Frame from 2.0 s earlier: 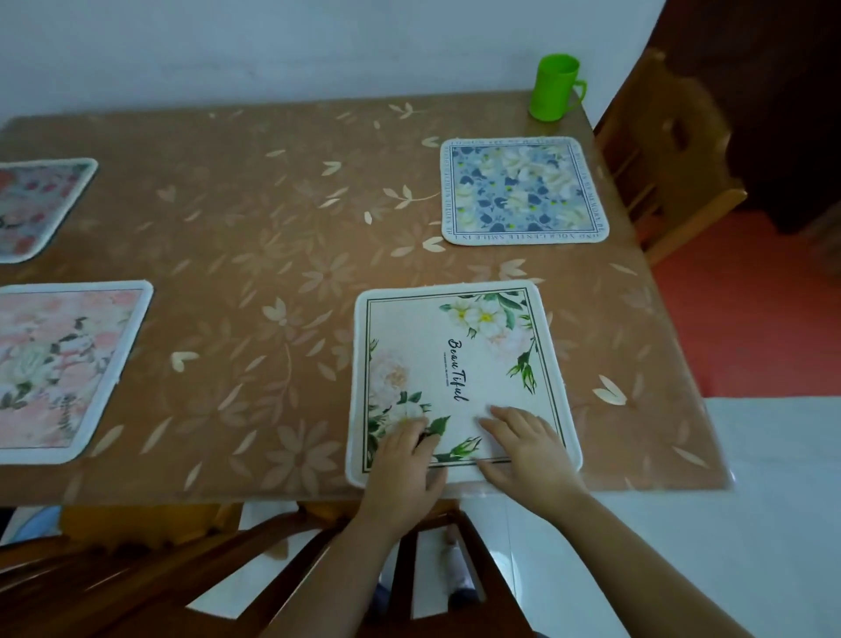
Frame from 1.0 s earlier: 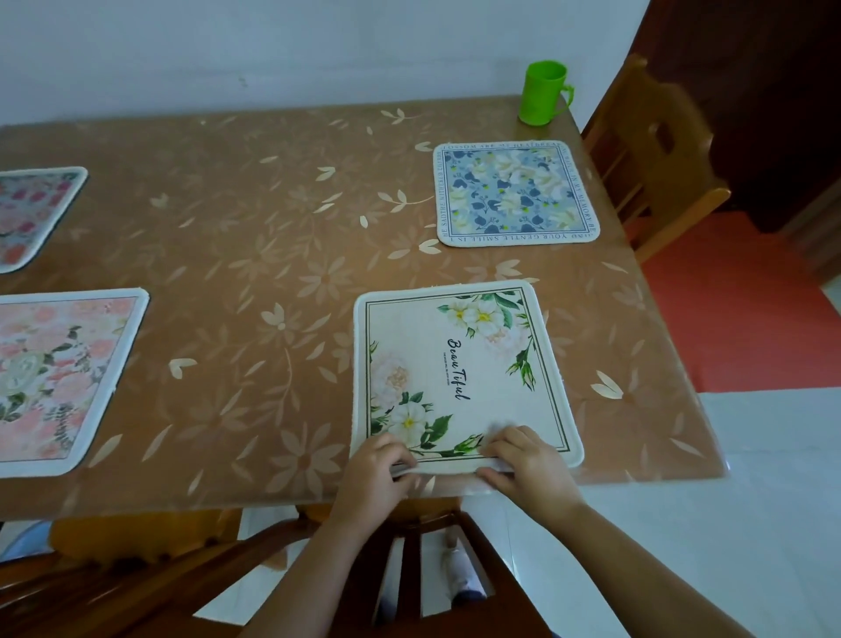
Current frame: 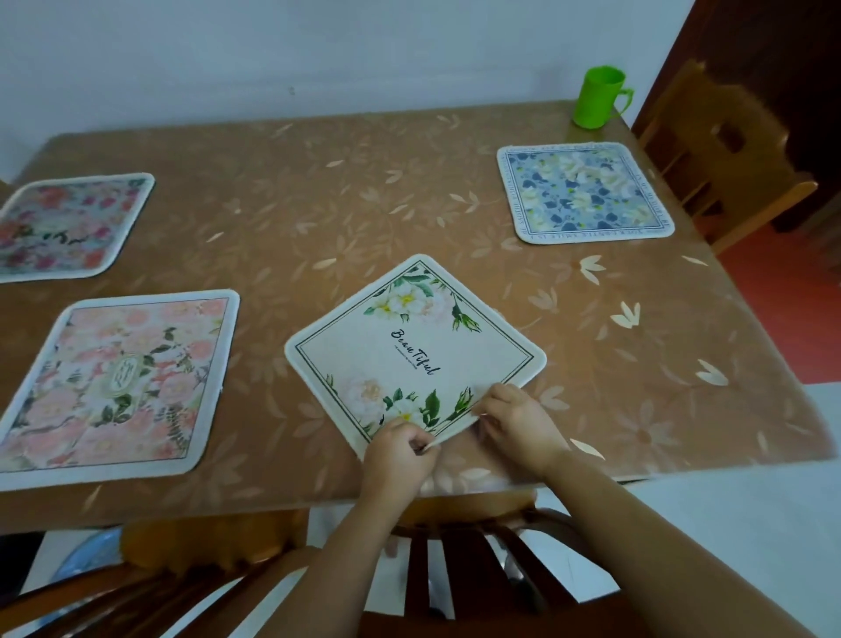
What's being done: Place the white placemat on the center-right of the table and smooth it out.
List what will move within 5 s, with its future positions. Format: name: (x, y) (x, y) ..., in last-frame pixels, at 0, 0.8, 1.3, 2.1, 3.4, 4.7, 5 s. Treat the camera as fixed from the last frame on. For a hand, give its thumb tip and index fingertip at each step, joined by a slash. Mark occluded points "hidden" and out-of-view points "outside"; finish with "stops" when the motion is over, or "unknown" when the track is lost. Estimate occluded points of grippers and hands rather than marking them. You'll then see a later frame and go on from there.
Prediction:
white floral placemat with "Beautiful" text: (415, 355) (445, 359) (456, 360) (463, 360) (442, 359) stops
left hand: (433, 442)/(433, 444) (479, 473)/(478, 453) (468, 459)/(472, 453) (461, 453)/(464, 443) (450, 454)/(450, 443) (441, 455)/(443, 453) (440, 456)/(442, 452)
right hand: (487, 423)/(482, 416) (532, 418)/(527, 415) (552, 421)/(543, 418) (519, 452)/(515, 446) (526, 447)/(520, 444) (524, 459)/(523, 452) (523, 459)/(521, 453)

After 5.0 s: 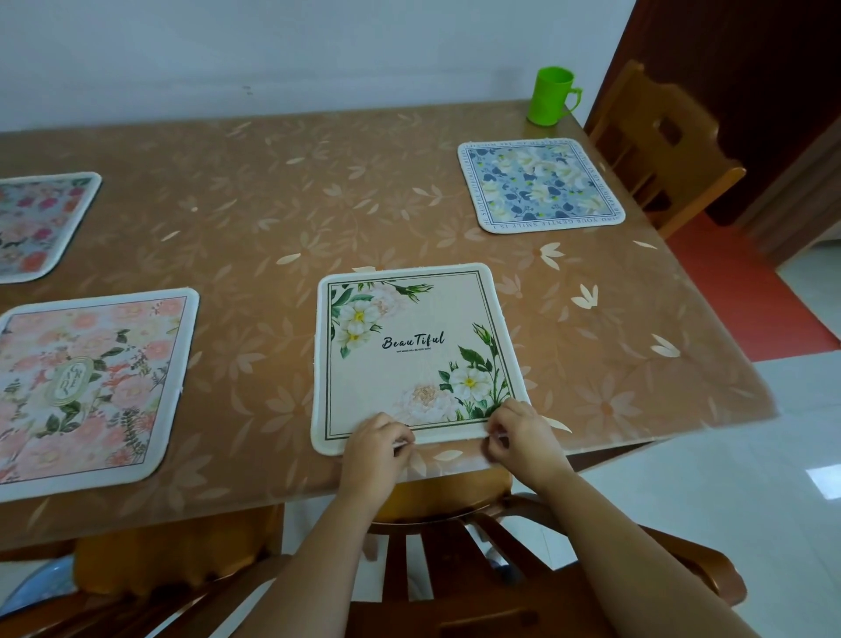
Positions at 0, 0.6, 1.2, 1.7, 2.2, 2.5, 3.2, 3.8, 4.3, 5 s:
left hand: (412, 441)/(413, 436) (411, 436)/(396, 411) (419, 418)/(404, 372) (412, 330)/(402, 299) (396, 292)/(379, 267) (389, 322)/(370, 292) (405, 416)/(387, 384) (423, 440)/(401, 399) (426, 435)/(401, 396) (355, 411)/(341, 373)
right hand: (493, 438)/(491, 431) (488, 434)/(488, 420) (436, 412)/(434, 365) (420, 330)/(418, 291) (426, 285)/(442, 256) (439, 311)/(456, 279) (438, 408)/(462, 369) (440, 435)/(443, 400) (439, 431)/(444, 399) (464, 403)/(474, 360)

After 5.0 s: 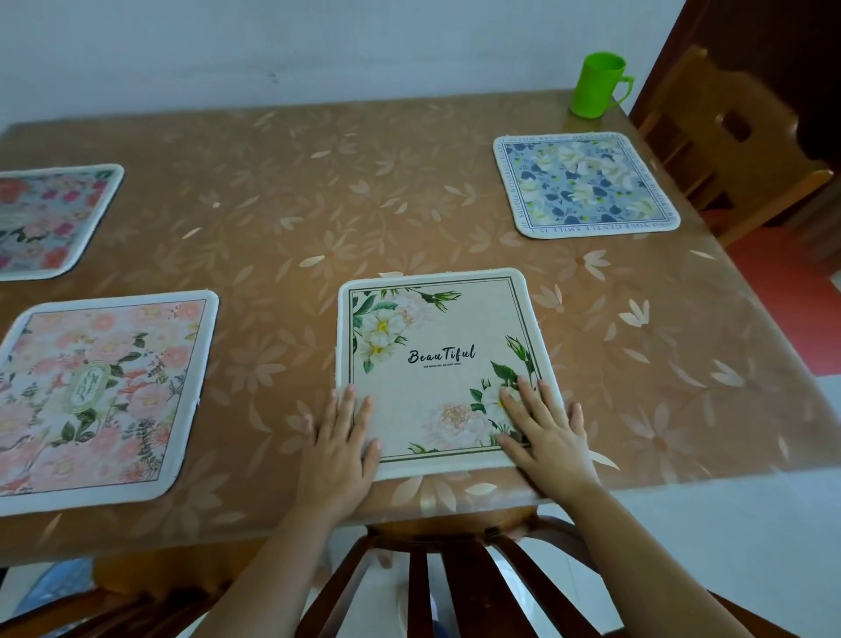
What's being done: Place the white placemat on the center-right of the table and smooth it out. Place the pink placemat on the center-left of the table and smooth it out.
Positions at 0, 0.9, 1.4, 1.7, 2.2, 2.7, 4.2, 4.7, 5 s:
pink floral placemat: (85, 388) (85, 388) (85, 388) (85, 388) (85, 388) (85, 388) (102, 387) stops
left hand: (380, 436)/(366, 393) (437, 543)/(421, 506) outside outside outside outside (18, 496)/(51, 478) (5, 520)/(2, 508) outside
right hand: (498, 431)/(511, 384) (510, 513)/(501, 477) (322, 635)/(308, 593) outside outside (30, 487)/(48, 447) (84, 504)/(98, 480) (89, 500)/(90, 492) (116, 505)/(108, 497)

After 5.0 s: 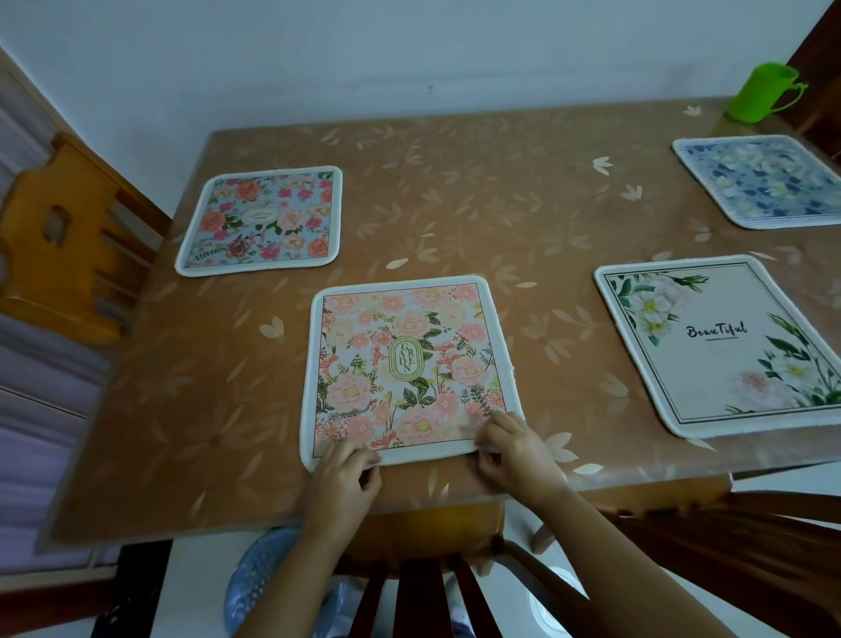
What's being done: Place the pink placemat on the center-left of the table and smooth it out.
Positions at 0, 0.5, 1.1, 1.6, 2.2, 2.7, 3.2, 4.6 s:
pink floral placemat: (406, 359) (428, 360) (427, 361) (427, 361) (427, 361) (428, 361) (426, 361) (425, 352)
left hand: (371, 476)/(377, 464) (394, 475)/(398, 469) (392, 482)/(397, 473) (394, 483)/(398, 472) (392, 481)/(383, 478) (391, 480)/(384, 476) (391, 476)/(383, 474) (423, 368)/(408, 331)
right hand: (489, 456)/(487, 448) (511, 455)/(511, 447) (516, 463)/(512, 456) (512, 462)/(512, 455) (518, 459)/(521, 455) (515, 447)/(518, 450) (514, 441)/(517, 446) (431, 378)/(436, 334)

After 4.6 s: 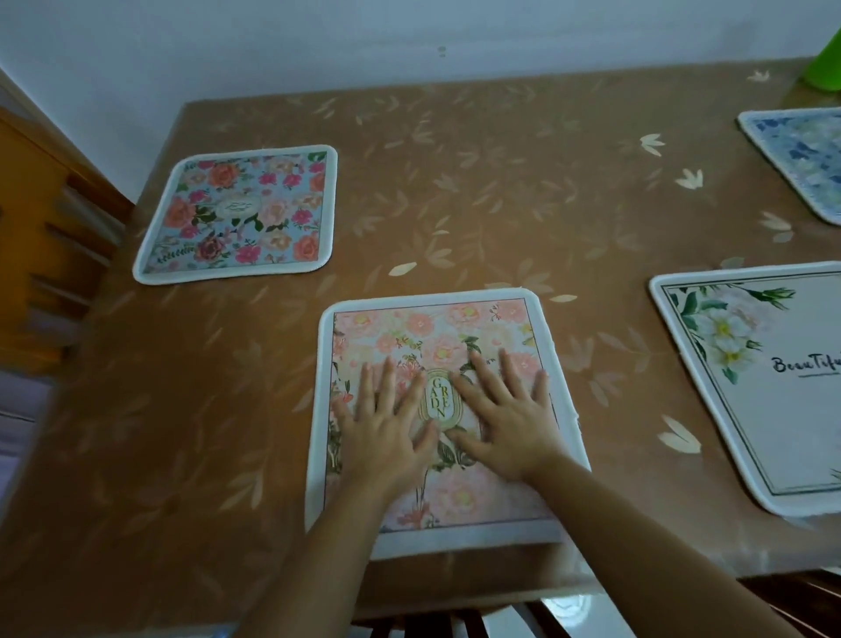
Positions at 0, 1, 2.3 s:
pink floral placemat: (440, 404) (443, 405) (428, 468)
left hand: (436, 415)/(417, 365) (422, 388)/(396, 342) outside/(401, 582)
right hand: (447, 429)/(453, 368) (458, 387)/(482, 332) outside/(482, 587)

